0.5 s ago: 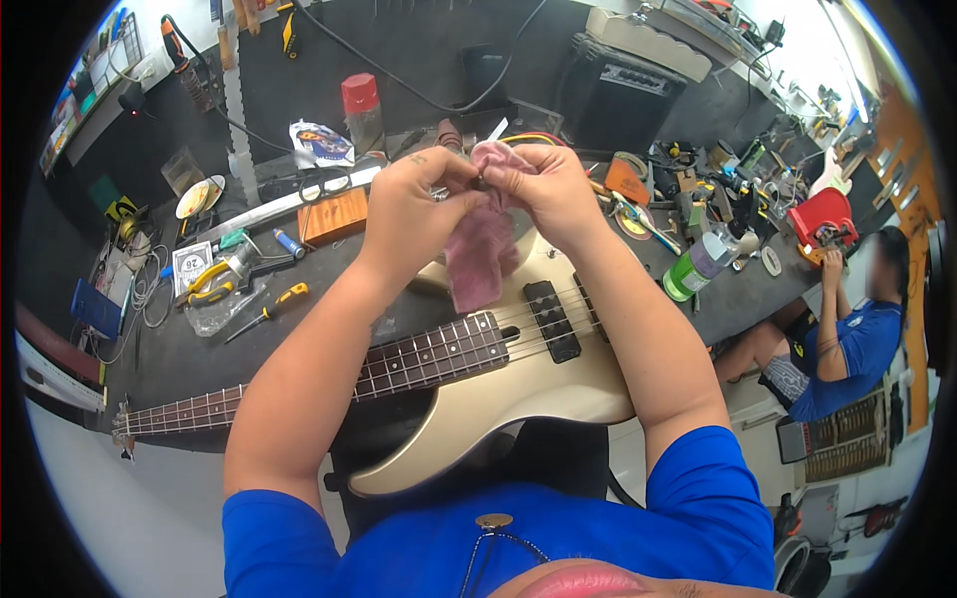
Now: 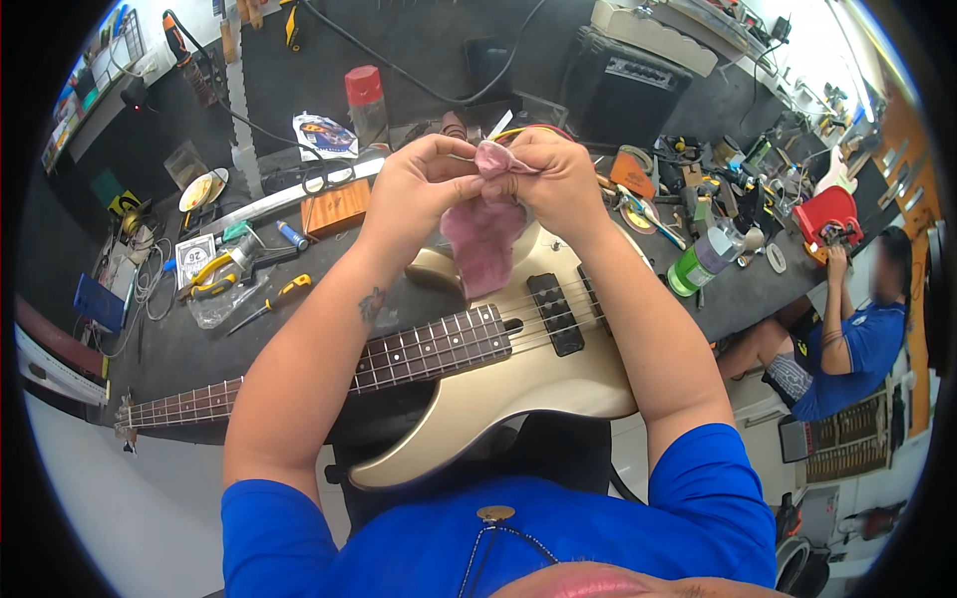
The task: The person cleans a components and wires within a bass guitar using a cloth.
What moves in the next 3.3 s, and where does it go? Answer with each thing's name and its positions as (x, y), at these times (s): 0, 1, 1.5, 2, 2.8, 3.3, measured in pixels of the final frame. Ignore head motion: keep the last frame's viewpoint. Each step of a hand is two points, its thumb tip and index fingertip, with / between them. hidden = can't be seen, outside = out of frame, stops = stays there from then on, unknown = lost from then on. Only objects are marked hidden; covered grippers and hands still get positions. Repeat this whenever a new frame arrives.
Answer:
pink cleaning cloth: (483, 227) (509, 218) (490, 179) hidden hidden (480, 203)
left hand: (484, 181)/(478, 153) (371, 226)/(362, 214) (473, 165)/(476, 149) (472, 200)/(471, 203) (455, 222)/(454, 229) (490, 186)/(493, 193)
right hand: (481, 190)/(480, 161) (518, 135)/(521, 142) (532, 118)/(524, 120) (525, 166)/(520, 163) (520, 168)/(526, 169) (528, 152)/(533, 152)

